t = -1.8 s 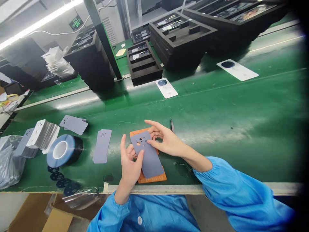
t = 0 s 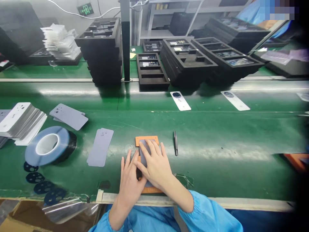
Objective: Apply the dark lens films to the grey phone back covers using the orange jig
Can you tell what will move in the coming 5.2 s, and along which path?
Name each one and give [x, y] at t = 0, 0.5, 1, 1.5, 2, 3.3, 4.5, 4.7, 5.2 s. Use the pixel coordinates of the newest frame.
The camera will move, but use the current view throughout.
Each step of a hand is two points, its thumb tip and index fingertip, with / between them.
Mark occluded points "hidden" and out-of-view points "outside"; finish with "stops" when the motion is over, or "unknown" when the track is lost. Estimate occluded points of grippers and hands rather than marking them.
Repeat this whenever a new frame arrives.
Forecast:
grey phone back cover with white face: [145, 152] [145, 165] [122, 173] [127, 124] [133, 104] [169, 96] stops
round dark lens film: hidden hidden [115, 158] [121, 116] [130, 100] [167, 91] stops
round dark lens film: hidden hidden hidden hidden hidden [122, 159] [147, 148] stops
left hand: [142, 170]/[140, 152] [144, 171]/[139, 154] [124, 165]/[123, 152] [104, 167]/[101, 156] [47, 201]/[34, 198] [87, 201]/[85, 194] [142, 148]/[140, 149] stops
right hand: [135, 161]/[140, 144] [152, 181]/[150, 162] [147, 180]/[142, 168] [138, 129]/[140, 119] [138, 111]/[139, 107] [126, 159]/[127, 162] [154, 148]/[151, 148] stops

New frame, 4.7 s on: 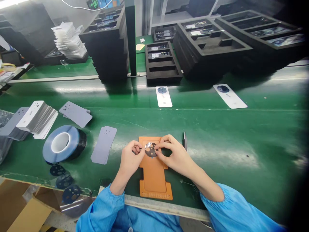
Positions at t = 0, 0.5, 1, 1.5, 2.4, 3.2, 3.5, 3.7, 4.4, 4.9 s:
grey phone back cover with white face: [104, 145] [104, 145] [104, 145] [104, 145] [103, 147] [156, 167] [153, 167] [153, 167] [149, 157] [154, 162]
round dark lens film: [151, 150] [151, 151] [149, 149] [149, 148] [159, 148] hidden hidden hidden hidden hidden
left hand: [145, 149]/[142, 150] [144, 150]/[142, 151] [143, 150]/[141, 151] [144, 151]/[142, 151] [94, 151]/[92, 151] [147, 171]/[136, 149] [146, 172]/[140, 153] [146, 171]/[140, 153] [142, 171]/[140, 155] [143, 171]/[139, 156]
right hand: [158, 151]/[154, 150] [158, 152]/[154, 151] [159, 149]/[162, 147] [160, 150]/[162, 150] [155, 149]/[157, 149] [155, 153]/[148, 146] [155, 154]/[146, 147] [155, 153]/[148, 144] [136, 165]/[141, 146] [155, 183]/[157, 163]

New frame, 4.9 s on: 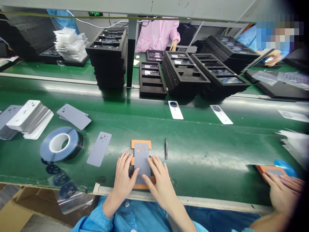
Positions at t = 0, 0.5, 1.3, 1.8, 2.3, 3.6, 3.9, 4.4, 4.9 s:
grey phone back cover with white face: [142, 162] [146, 165] [141, 120] [145, 113] [149, 107] stops
round dark lens film: hidden hidden [141, 112] [144, 107] [148, 101] stops
round dark lens film: hidden hidden hidden hidden hidden [111, 166] [139, 153] [141, 151] [142, 150]
left hand: [135, 168]/[132, 155] [126, 160]/[128, 154] [106, 154]/[110, 149] unknown
right hand: [144, 176]/[146, 161] [142, 171]/[143, 158] [134, 125]/[135, 122] unknown

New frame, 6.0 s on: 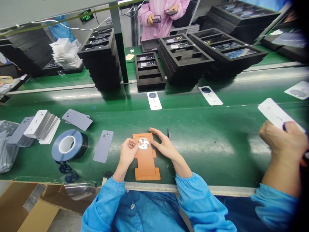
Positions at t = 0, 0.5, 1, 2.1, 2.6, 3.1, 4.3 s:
grey phone back cover with white face: [103, 146] [103, 146] [104, 144] [115, 156] [144, 156] [146, 157] [141, 150]
left hand: [139, 145]/[135, 145] [136, 143]/[134, 144] [106, 151]/[97, 146] [110, 160]/[106, 150] [142, 161]/[138, 155] [140, 161]/[135, 150] [138, 160]/[136, 146]
right hand: [151, 141]/[149, 129] [152, 141]/[149, 130] [151, 140]/[149, 130] [151, 142]/[150, 134] [150, 150]/[146, 134] [152, 151]/[147, 139] [133, 156]/[137, 141]

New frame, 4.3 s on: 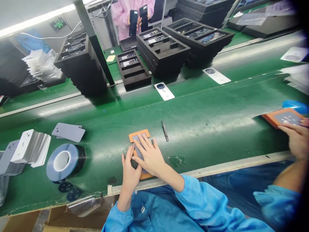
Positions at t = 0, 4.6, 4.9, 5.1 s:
grey phone back cover with white face: [140, 150] [137, 98] stops
small stack of grey phone covers: [69, 132] [60, 140] [86, 129] [104, 140]
left hand: [139, 160]/[134, 146] [46, 230]/[57, 217] [77, 197]/[85, 187] [104, 169]/[96, 159]
right hand: [133, 157]/[134, 141] [58, 139]/[64, 136] [81, 126]/[85, 124] [99, 141]/[104, 136]

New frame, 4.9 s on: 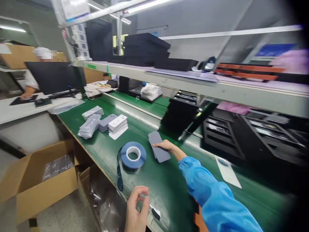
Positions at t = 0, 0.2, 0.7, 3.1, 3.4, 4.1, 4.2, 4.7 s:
round dark lens film: hidden hidden hidden hidden [156, 222] [220, 221] [218, 220] [219, 222]
small stack of grey phone covers: [159, 146] [172, 171] [172, 194] hidden [178, 196] stops
left hand: [146, 196]/[148, 194] [168, 199]/[159, 180] [170, 201]/[163, 183] unknown
right hand: [157, 141]/[158, 141] [165, 166]/[169, 166] [169, 187]/[176, 187] unknown

